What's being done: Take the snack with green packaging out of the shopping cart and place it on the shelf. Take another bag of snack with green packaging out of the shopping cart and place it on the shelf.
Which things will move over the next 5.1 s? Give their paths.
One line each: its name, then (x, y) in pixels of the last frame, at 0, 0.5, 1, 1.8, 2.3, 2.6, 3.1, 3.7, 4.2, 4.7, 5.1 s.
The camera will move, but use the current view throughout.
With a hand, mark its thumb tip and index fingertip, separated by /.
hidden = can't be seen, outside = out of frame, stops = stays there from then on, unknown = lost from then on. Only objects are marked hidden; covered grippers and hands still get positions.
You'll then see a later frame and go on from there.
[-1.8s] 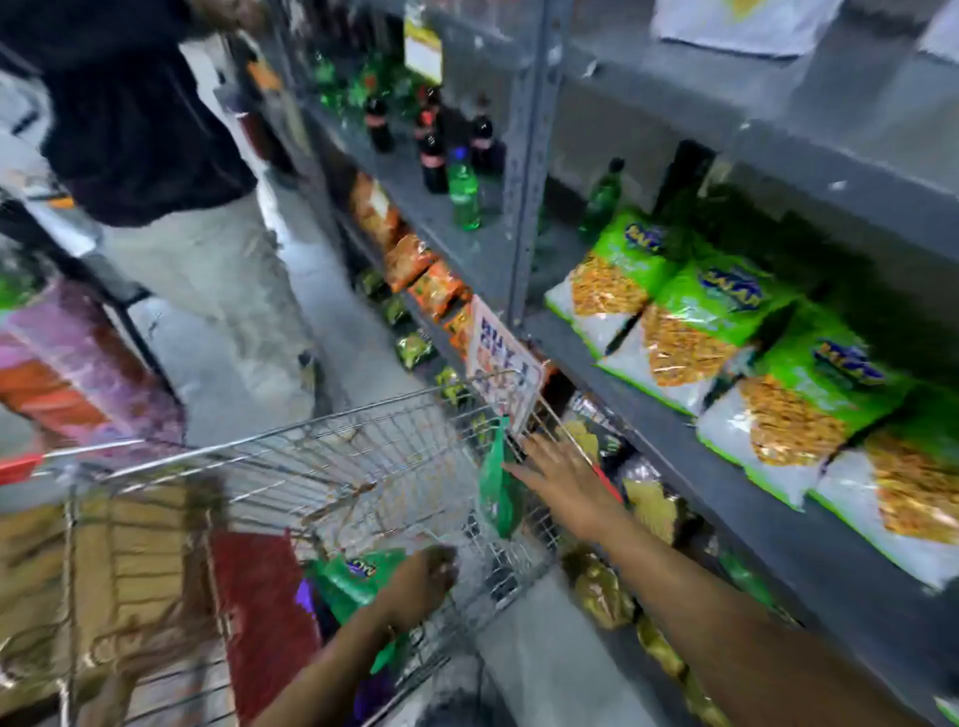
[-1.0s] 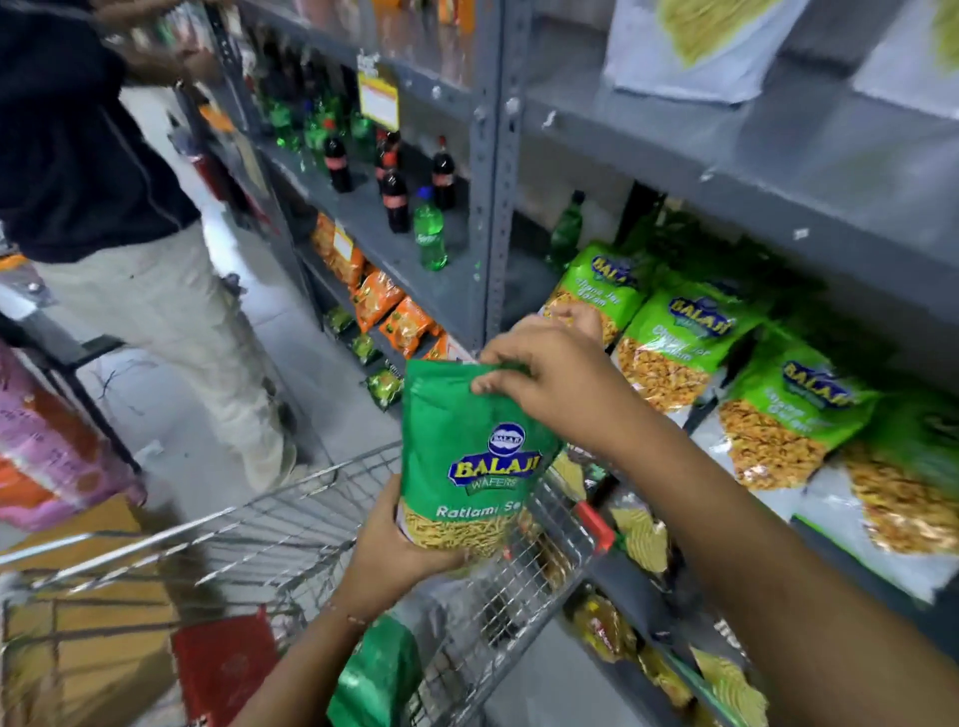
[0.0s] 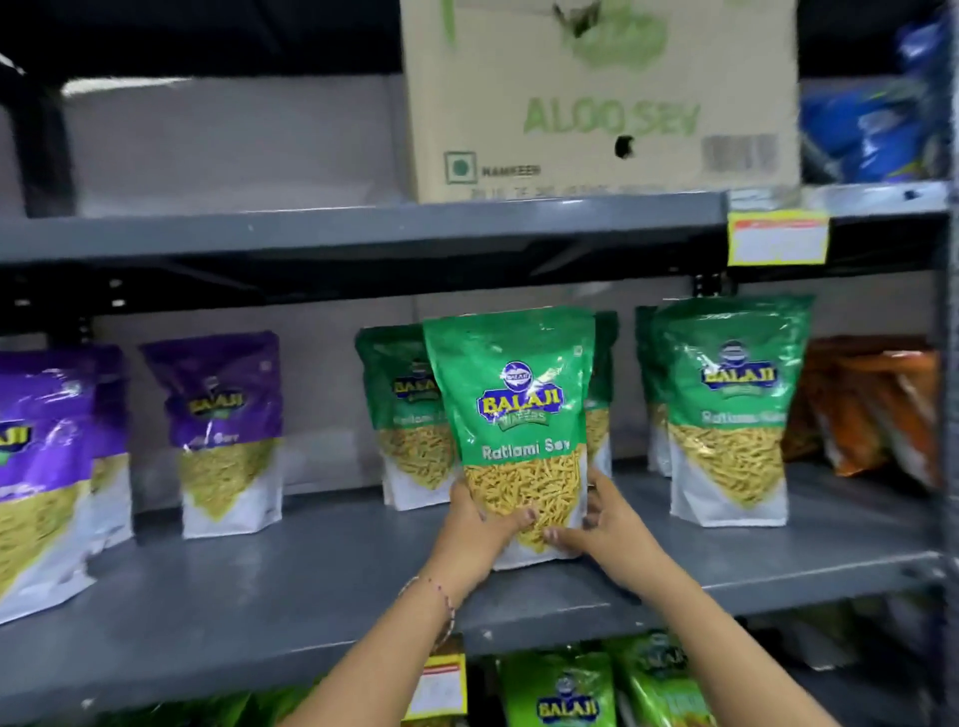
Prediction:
green Balaji Ratlami Sev bag: (517, 432) (536, 417) stops
green Balaji Ratlami Sev bag: hidden hidden hidden hidden hidden hidden hidden (146, 474) (369, 442) (378, 435) (379, 436)
left hand: (541, 508)/(490, 474) (556, 493)/(516, 463) (445, 492)/(417, 475) unknown
right hand: (534, 535)/(562, 467) (557, 504)/(593, 468) (527, 483)/(564, 437) outside unknown

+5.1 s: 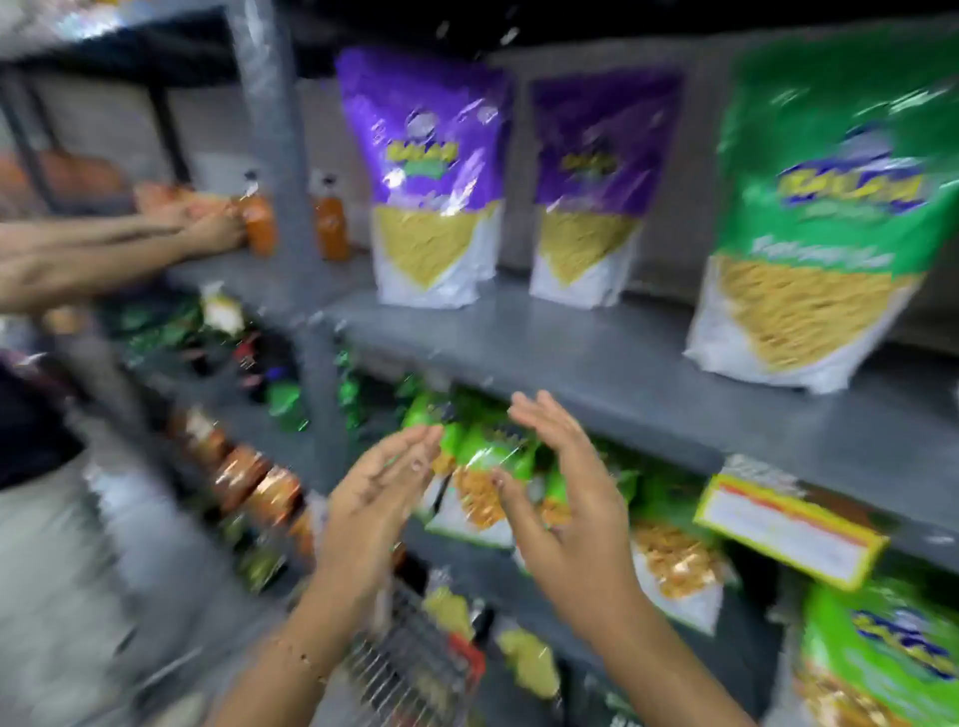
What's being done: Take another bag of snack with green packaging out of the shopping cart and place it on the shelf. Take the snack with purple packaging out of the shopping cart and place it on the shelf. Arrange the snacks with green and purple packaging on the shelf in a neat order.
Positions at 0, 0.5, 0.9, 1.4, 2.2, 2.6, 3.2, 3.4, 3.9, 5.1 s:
green Balaji Ratlami Sev bag: (832, 217) (832, 217) (832, 217) (832, 217) (832, 217) (832, 217) (832, 217) (832, 217) (832, 217) (862, 234)
purple Balaji Aloo Sev bag: hidden outside outside (230, 603) (544, 205) stops
left hand: (433, 469)/(434, 436) outside outside (213, 524)/(232, 511) (522, 310)/(514, 264) (533, 290)/(523, 269) outside outside outside (779, 290)/(816, 292)
right hand: (494, 473)/(505, 411) outside outside (258, 689)/(262, 661) (524, 297)/(568, 253) (543, 289)/(588, 268) outside outside outside (908, 347)/outside

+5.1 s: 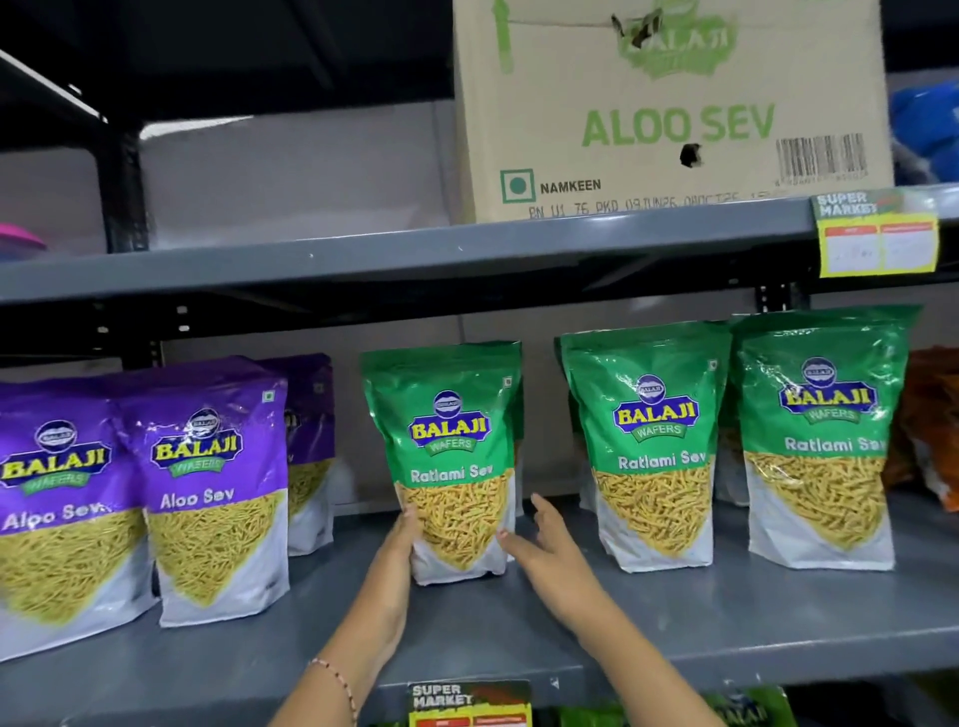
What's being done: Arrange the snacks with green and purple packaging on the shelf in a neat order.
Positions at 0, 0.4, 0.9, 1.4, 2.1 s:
green Balaji Ratlami Sev bag: (450, 460) (476, 459) stops
purple Balaji Aloo Sev bag: (210, 492) (210, 492) (210, 492) (231, 481) (247, 478)
left hand: (419, 511)/(445, 503) (450, 516)/(462, 504) (184, 538)/(132, 517) (208, 557)/(215, 542) (248, 559)/(199, 533)
right hand: (495, 533)/(519, 493) (498, 538)/(509, 497) (462, 539)/(450, 521) (211, 600)/(266, 530) (238, 584)/(268, 531)

